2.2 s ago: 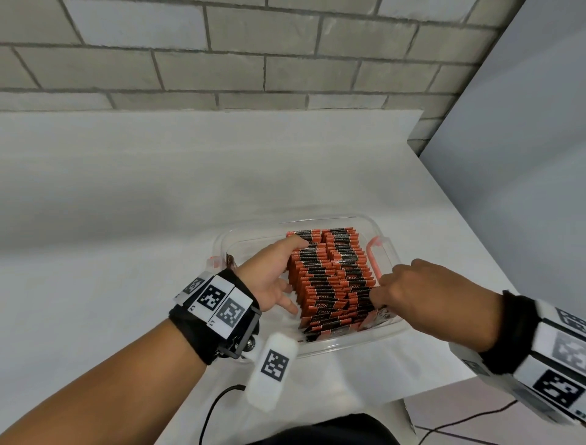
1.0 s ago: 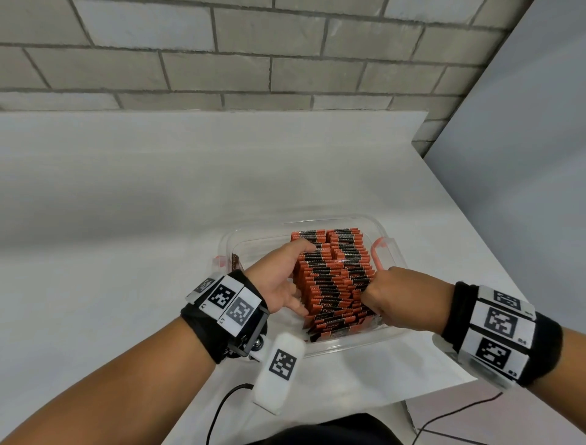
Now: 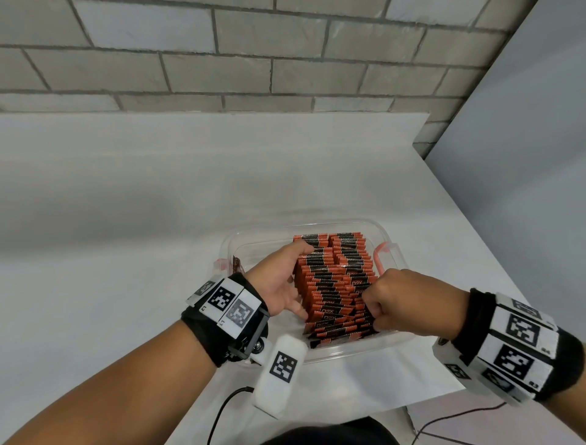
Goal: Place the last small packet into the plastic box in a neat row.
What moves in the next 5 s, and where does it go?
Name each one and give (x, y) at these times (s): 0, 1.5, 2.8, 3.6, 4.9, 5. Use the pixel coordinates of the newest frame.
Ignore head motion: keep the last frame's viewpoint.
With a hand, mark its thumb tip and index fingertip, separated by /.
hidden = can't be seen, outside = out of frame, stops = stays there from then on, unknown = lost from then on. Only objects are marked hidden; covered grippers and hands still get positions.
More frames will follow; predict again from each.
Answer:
small orange coffee packet: (237, 265) (237, 265) (237, 265) (237, 265) (238, 305) (239, 313)
left hand: (315, 254)/(319, 264) (312, 252)/(320, 275) (293, 221)/(296, 245) (228, 267)/(225, 261) stops
right hand: (373, 317)/(379, 317) (353, 309)/(329, 300) (315, 258)/(296, 241) (278, 371)/(258, 353) (246, 326)/(235, 293) (253, 332)/(238, 299)

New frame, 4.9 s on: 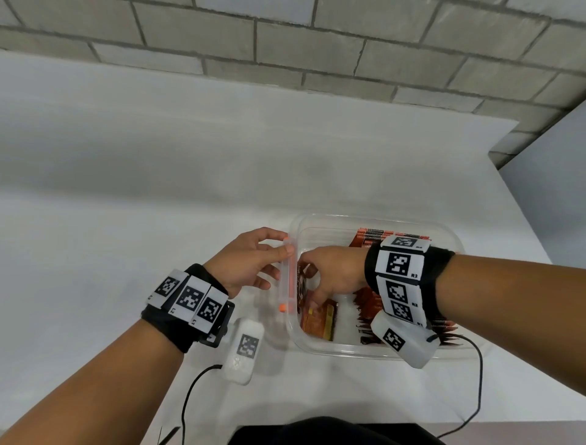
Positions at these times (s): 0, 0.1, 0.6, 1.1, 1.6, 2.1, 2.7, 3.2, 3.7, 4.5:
small orange coffee packet: (319, 321) (319, 321) (337, 326) (337, 302) (385, 242) (439, 218) (441, 208) (415, 223) (410, 222) hidden
small orange coffee packet: (301, 286) (301, 294) (318, 316) (312, 274) (372, 183) (382, 182) (415, 182) hidden hidden (386, 209)
small orange coffee packet: hidden hidden hidden (313, 283) (369, 202) (385, 214) (400, 212) hidden hidden hidden
left hand: (295, 244)/(292, 237) (294, 244)/(292, 237) (294, 244)/(292, 237) (296, 242)/(291, 226) (380, 217)/(380, 197) (392, 211)/(391, 196) (407, 181)/(404, 190) (419, 200)/(445, 211) (418, 211)/(426, 209) (396, 204)/(405, 192)
right hand: (306, 307)/(295, 274) (312, 315)/(296, 280) (329, 324)/(314, 300) (318, 292)/(312, 278) (377, 218)/(358, 207) (424, 217)/(414, 202) (425, 201)/(418, 187) (387, 268)/(394, 164) (413, 228)/(408, 168) (411, 216)/(421, 188)

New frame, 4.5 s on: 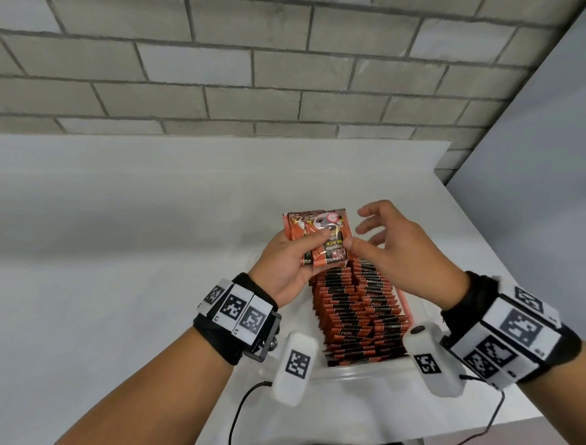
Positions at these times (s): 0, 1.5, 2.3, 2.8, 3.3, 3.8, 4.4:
small orange coffee packet: (319, 238) (309, 249) (311, 252) (308, 253) (329, 247) (347, 267) (350, 356)
left hand: (329, 232)/(336, 220) (326, 238)/(336, 231) (326, 240)/(337, 235) (313, 236)/(331, 234) (329, 244)/(337, 241) (328, 247)/(338, 237) (318, 237)/(331, 232)
right hand: (342, 240)/(350, 214) (402, 343)/(379, 346) (399, 339)/(394, 349) (398, 349)/(399, 334) (337, 264)/(347, 260) (360, 255)/(351, 245) (351, 348)/(335, 346)

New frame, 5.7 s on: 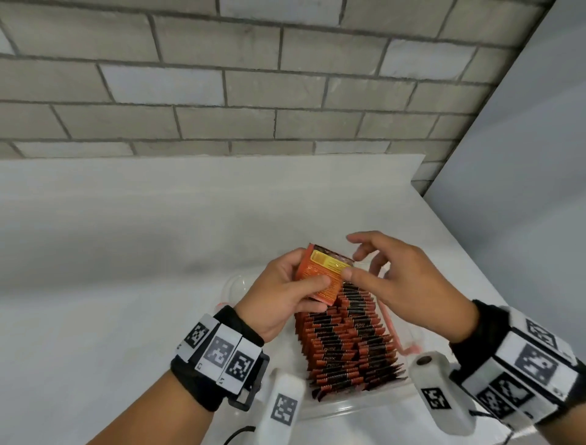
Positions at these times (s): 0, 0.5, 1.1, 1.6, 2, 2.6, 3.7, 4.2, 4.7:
small orange coffee packet: (323, 273) (327, 270) (382, 342) (390, 378) (387, 379) hidden hidden hidden hidden
left hand: (331, 277)/(333, 260) (324, 268)/(316, 242) (308, 276)/(306, 286) (316, 293)/(316, 305) (316, 294)/(321, 309) (317, 294)/(322, 307) (317, 295)/(322, 308) (316, 294)/(320, 308) (312, 287)/(313, 303)
right hand: (342, 270)/(340, 243) (341, 303)/(335, 281) (384, 326)/(370, 325) (394, 369)/(381, 375) (389, 366)/(372, 373) (399, 355)/(397, 371) (405, 385)/(381, 380) (405, 399)/(396, 395) (360, 305)/(371, 284)

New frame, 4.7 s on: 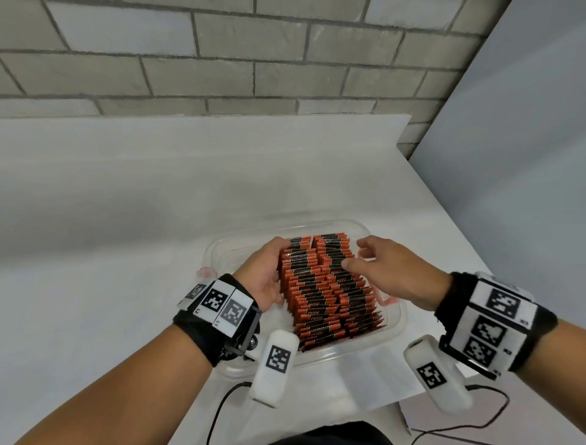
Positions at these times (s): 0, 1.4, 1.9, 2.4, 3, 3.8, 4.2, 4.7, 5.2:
left hand: (293, 246)/(295, 260) (286, 228)/(302, 250) (288, 232)/(303, 255) (293, 245)/(295, 267) (299, 245)/(310, 268) (302, 247)/(312, 266) (301, 247)/(311, 266) (301, 247)/(310, 264) (299, 245)/(302, 265)
right hand: (340, 259)/(352, 241) (330, 221)/(322, 251) (332, 227)/(329, 254) (330, 230)/(327, 259) (329, 235)/(324, 265) (328, 239)/(324, 268) (328, 240)/(323, 268) (328, 239)/(323, 267) (331, 241)/(338, 250)

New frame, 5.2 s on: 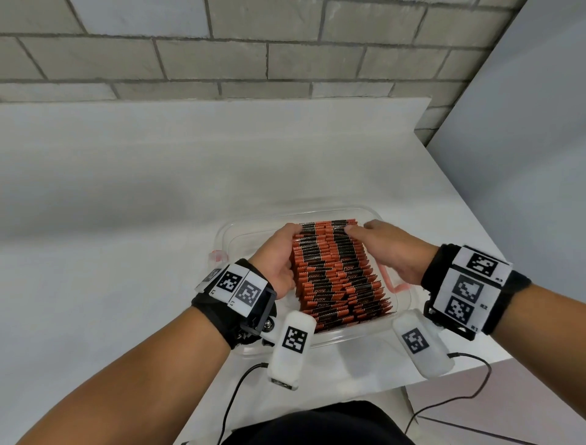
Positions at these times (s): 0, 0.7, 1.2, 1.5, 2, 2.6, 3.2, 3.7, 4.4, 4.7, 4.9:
left hand: (309, 230)/(311, 249) (307, 229)/(312, 247) (307, 228)/(312, 245) (305, 230)/(304, 248) (306, 229)/(309, 246) (298, 214)/(311, 236) (299, 216)/(315, 237) (295, 221)/(311, 242) (312, 241)/(319, 267) (311, 245)/(322, 267) (313, 244)/(325, 266)
right hand: (342, 226)/(348, 236) (329, 270)/(310, 266) (325, 276)/(303, 272) (346, 239)/(349, 214) (346, 236)/(344, 245) (350, 203)/(344, 227) (345, 203)/(335, 231) (343, 208)/(337, 236) (343, 234)/(340, 259) (341, 238)/(338, 266) (342, 238)/(337, 265)

